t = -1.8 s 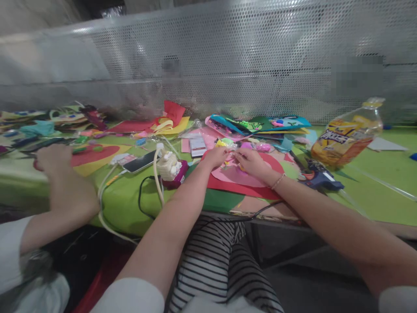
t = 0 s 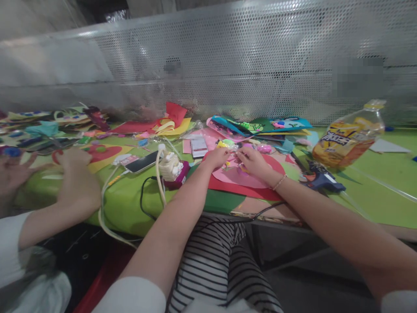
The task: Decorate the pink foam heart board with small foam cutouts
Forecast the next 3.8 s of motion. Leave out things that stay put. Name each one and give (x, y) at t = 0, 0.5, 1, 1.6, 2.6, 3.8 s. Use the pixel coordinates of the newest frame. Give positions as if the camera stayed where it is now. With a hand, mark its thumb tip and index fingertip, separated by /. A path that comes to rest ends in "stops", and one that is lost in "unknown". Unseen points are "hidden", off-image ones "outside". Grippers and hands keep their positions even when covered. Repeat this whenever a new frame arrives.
right hand: (237, 153)/(237, 159) (237, 157)/(234, 160) (237, 161)/(232, 164) (238, 153)/(243, 147) (238, 154)/(239, 146) (240, 152)/(241, 144)

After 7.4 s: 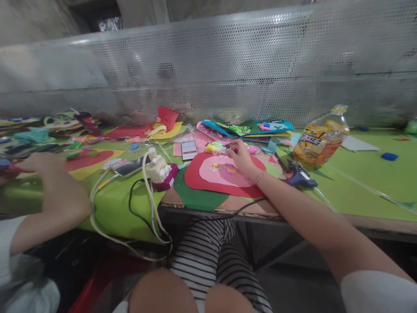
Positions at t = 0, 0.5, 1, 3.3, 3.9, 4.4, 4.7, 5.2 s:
thin pink craft stick: (229, 146) (230, 146) (230, 144) (224, 140) (217, 144) (215, 152) (215, 154) (212, 157)
right hand: (229, 151)/(230, 144) (229, 151)/(231, 144) (229, 149)/(231, 142) (221, 146)/(222, 139) (217, 150)/(213, 144) (216, 153)/(216, 156) (216, 156)/(215, 159) (213, 160)/(213, 162)

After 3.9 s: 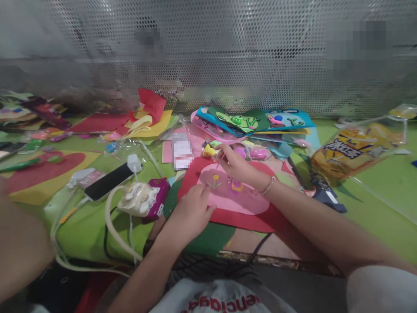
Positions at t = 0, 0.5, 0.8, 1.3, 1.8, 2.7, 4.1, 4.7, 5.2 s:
thin pink craft stick: (220, 152) (217, 164) (217, 168) (214, 174) (217, 173) (217, 173) (214, 179) stops
left hand: (213, 205)/(211, 188) (220, 219)/(213, 195) (223, 212)/(215, 191) stops
right hand: (220, 160)/(214, 153) (219, 165)/(218, 169) (218, 170)/(218, 175) (215, 177)/(215, 180) (216, 175)/(216, 179) (217, 174)/(216, 178) (215, 182)/(215, 186) stops

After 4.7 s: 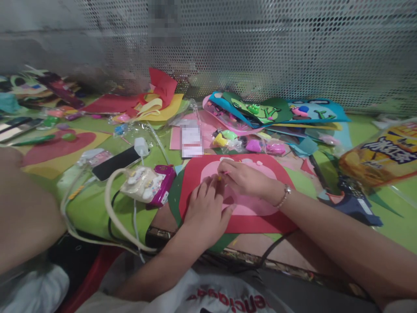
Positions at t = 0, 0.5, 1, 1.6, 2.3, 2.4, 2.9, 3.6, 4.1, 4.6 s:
thin pink craft stick: (222, 172) (224, 172) (229, 165) (228, 166) (227, 166) (227, 166) (228, 165) stops
right hand: (224, 176)/(223, 181) (225, 174)/(224, 180) (227, 169)/(227, 171) (226, 171)/(225, 174) (225, 170)/(225, 174) (224, 170)/(225, 174) (226, 169)/(225, 173) (227, 167)/(226, 171) stops

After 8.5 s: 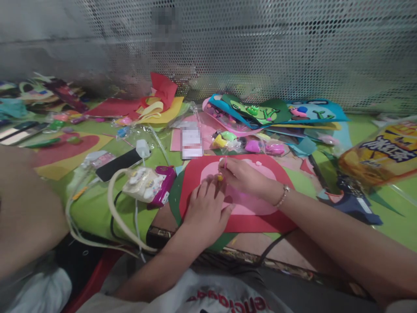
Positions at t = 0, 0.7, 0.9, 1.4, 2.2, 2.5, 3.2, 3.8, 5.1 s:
right hand: (222, 169)/(222, 175) (223, 171)/(223, 176) (222, 171)/(222, 177) (223, 169)/(224, 177) (222, 170)/(225, 178) (223, 169)/(225, 178) (221, 168)/(225, 178) (222, 168)/(225, 177) (224, 169)/(224, 165)

